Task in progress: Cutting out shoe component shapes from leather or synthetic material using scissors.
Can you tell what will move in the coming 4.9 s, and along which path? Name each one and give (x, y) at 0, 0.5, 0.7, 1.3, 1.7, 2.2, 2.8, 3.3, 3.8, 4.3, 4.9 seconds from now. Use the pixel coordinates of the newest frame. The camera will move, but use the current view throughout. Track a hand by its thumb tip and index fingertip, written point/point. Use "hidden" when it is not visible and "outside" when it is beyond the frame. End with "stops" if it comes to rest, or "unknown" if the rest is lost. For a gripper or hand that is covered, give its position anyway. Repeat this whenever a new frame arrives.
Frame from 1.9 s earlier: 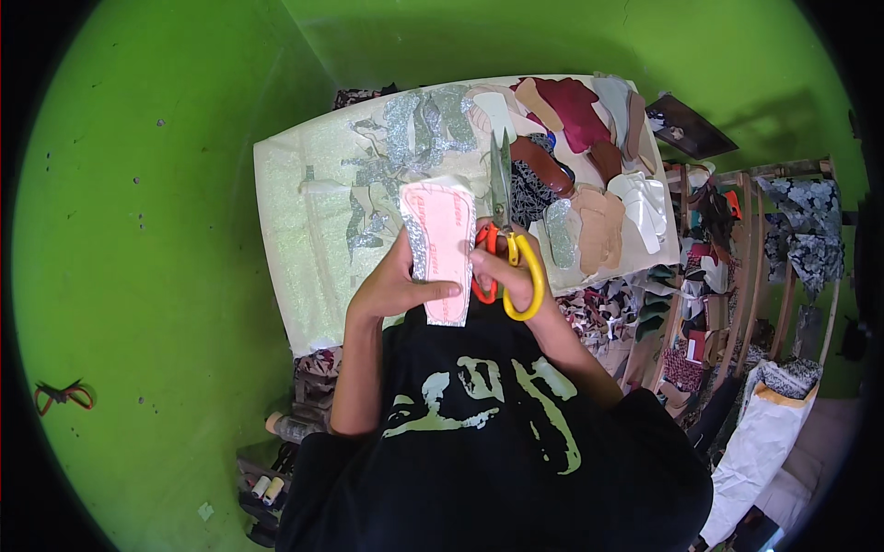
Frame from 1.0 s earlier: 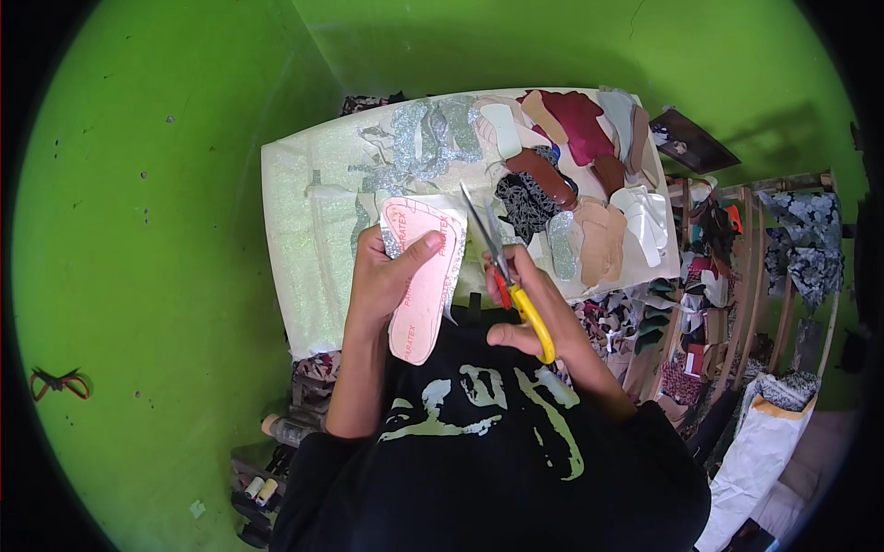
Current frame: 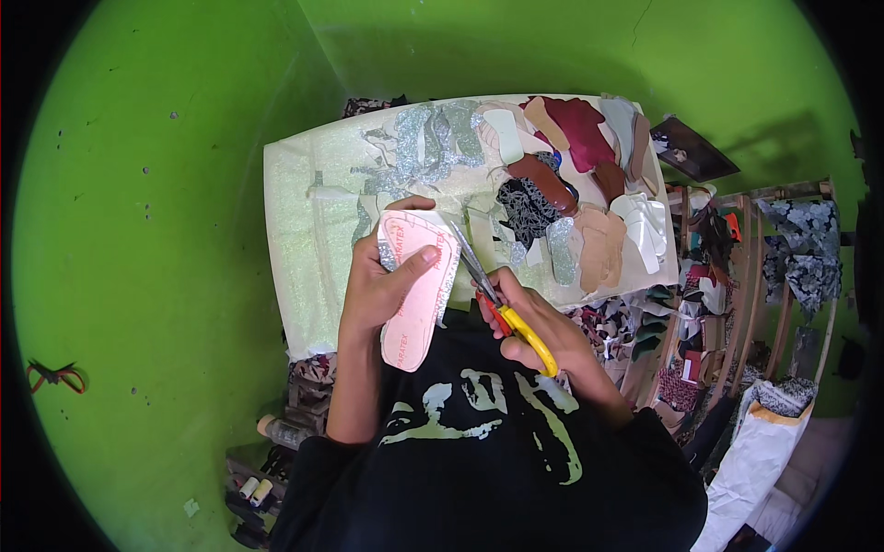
pink insole with silver glitter fabric: (416, 287) (418, 288) (419, 288) (420, 288) (416, 292) (408, 300) (406, 304) (408, 307) (410, 313) stops
left hand: (435, 247)/(430, 211) (436, 250)/(438, 241) (436, 248)/(436, 240) (438, 248)/(440, 241) (435, 252)/(437, 245) (435, 267)/(435, 261) (441, 280)/(436, 276) (445, 286)/(442, 280) (449, 299)/(449, 286) (454, 307)/(451, 291) (450, 313)/(445, 289)
right hand: (492, 359)/(495, 301) (475, 333)/(492, 292) (478, 325)/(488, 286) (502, 321)/(480, 305) (495, 322)/(490, 286) (478, 352)/(499, 305) (476, 358)/(496, 309) (476, 347)/(488, 304) (480, 350)/(496, 291) (484, 383)/(501, 298) (494, 390)/(504, 285)

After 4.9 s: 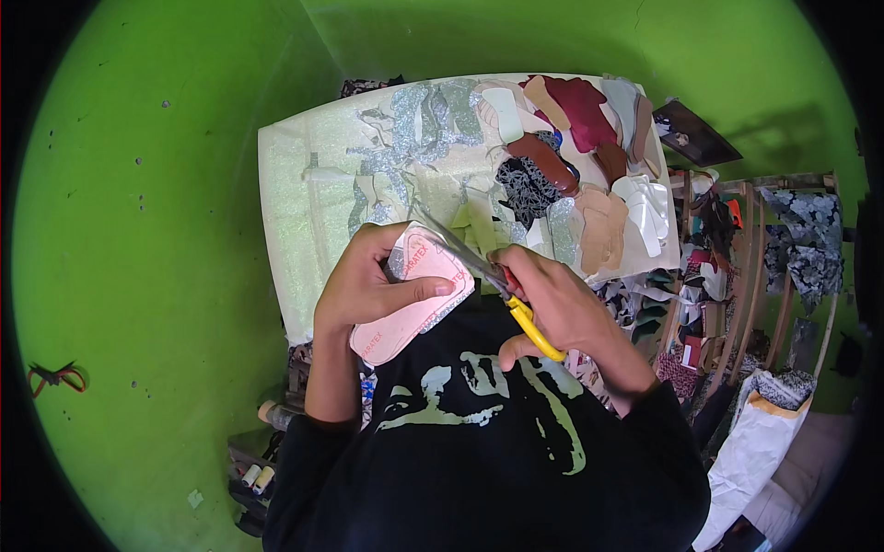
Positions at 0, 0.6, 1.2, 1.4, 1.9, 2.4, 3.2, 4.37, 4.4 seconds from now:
yellow and red handled scissors: (497, 283) (503, 278) (504, 281) (508, 285) (515, 286) (527, 288) (489, 239) (496, 277) (495, 276)
pink insole with silver glitter fabric: (412, 297) (411, 306) (411, 317) (411, 326) (412, 330) (416, 330) (431, 243) (405, 186) (402, 186)
left hand: (448, 294)/(442, 269) (449, 301)/(445, 274) (454, 310)/(453, 276) (458, 324)/(461, 288) (462, 330)/(464, 294) (465, 335)/(465, 302) (440, 207)/(439, 185) (434, 232)/(384, 159) (434, 231)/(384, 159)
right hand: (494, 374)/(504, 265) (497, 369)/(511, 268) (513, 375)/(515, 268) (524, 373)/(519, 265) (541, 369)/(536, 270) (556, 366)/(543, 268) (446, 295)/(454, 231) (472, 345)/(484, 271) (471, 347)/(485, 274)

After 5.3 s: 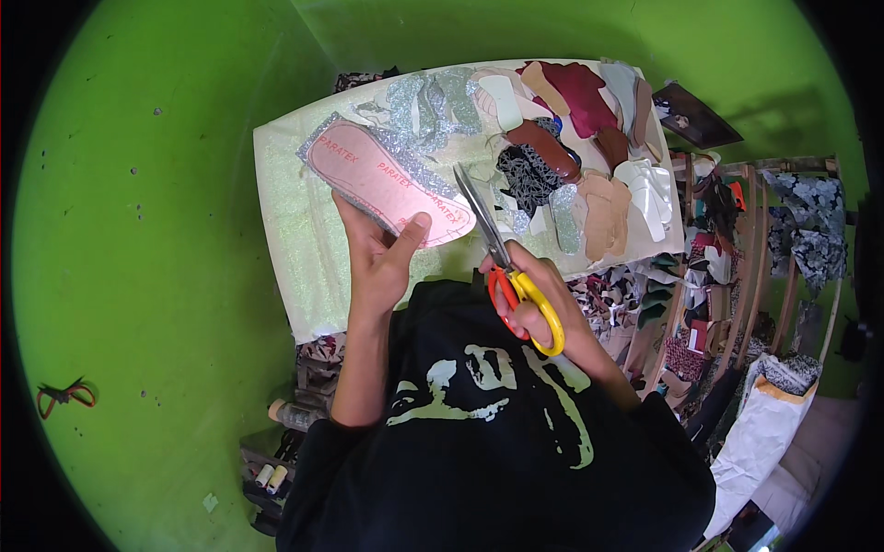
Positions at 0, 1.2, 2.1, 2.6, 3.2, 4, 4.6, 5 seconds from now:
yellow and red handled scissors: (503, 262) (495, 276) (498, 272) (497, 271) (498, 278) (486, 261) (491, 246) (496, 238)
pink insole with silver glitter fabric: (387, 184) (429, 195) (446, 208) (447, 203) (437, 204) (431, 199) (448, 201) (458, 205)
left hand: (426, 217)/(348, 162) (440, 230)/(410, 162) (457, 242)/(431, 178) (461, 228)/(436, 180) (444, 206)/(428, 191) (448, 206)/(432, 180) (464, 210)/(455, 188) (475, 221)/(468, 194)
right hand: (514, 318)/(491, 270) (484, 326)/(496, 277) (480, 322)/(501, 264) (478, 311)/(495, 267) (488, 320)/(490, 283) (460, 309)/(488, 254) (460, 296)/(494, 239) (460, 293)/(502, 219)

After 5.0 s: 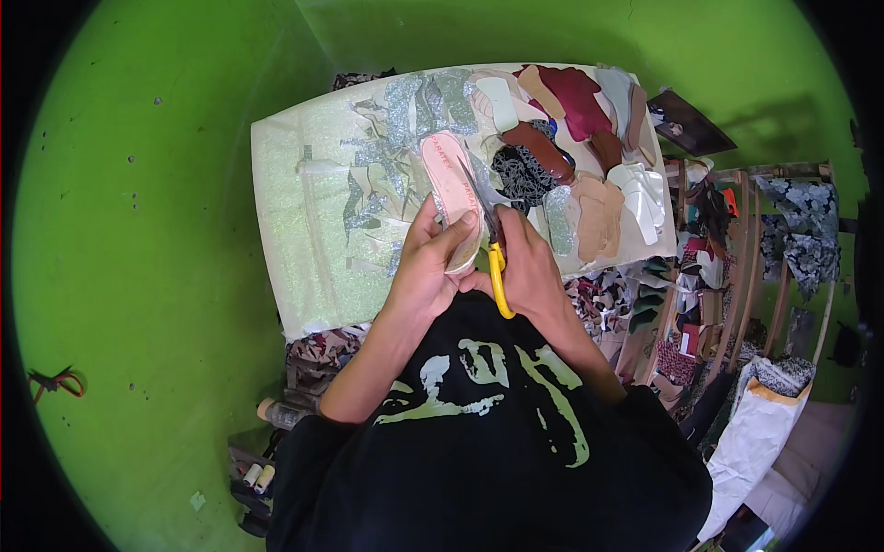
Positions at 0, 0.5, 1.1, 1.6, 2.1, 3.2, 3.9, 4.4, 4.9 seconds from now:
yellow and red handled scissors: (492, 232) (497, 233) (501, 230) (502, 224) (489, 235) (478, 255) (474, 269) (481, 263) (496, 250)
pink insole with silver glitter fabric: (454, 197) (462, 205) (468, 209) (469, 217) (440, 202) (425, 215) (434, 218) (446, 223) (465, 228)
left hand: (472, 214)/(465, 187) (472, 225)/(475, 193) (474, 233)/(475, 193) (477, 229)/(468, 190) (447, 207)/(437, 179) (423, 178)/(424, 166) (424, 179)/(424, 166) (434, 184)/(433, 173) (452, 189)/(458, 174)
right hand: (454, 286)/(497, 214) (461, 298)/(501, 217) (466, 293)/(500, 232) (483, 279)/(495, 238) (469, 268)/(475, 252) (451, 320)/(481, 253) (458, 319)/(472, 249) (444, 321)/(478, 246) (469, 318)/(501, 239)

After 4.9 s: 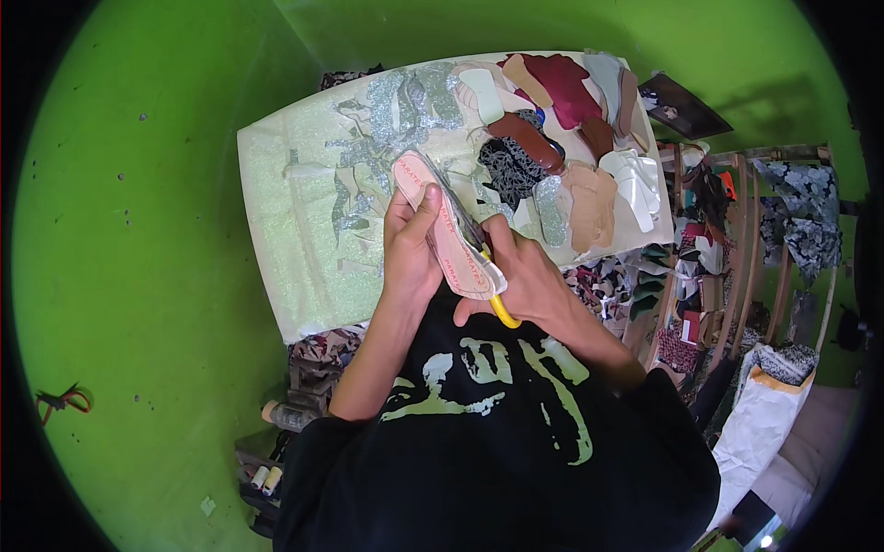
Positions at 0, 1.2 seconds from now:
pink insole with silver glitter fabric: (445, 228) (443, 256)
left hand: (429, 190)/(435, 173) (453, 211)/(442, 177)
right hand: (453, 319)/(483, 237) (470, 315)/(486, 246)

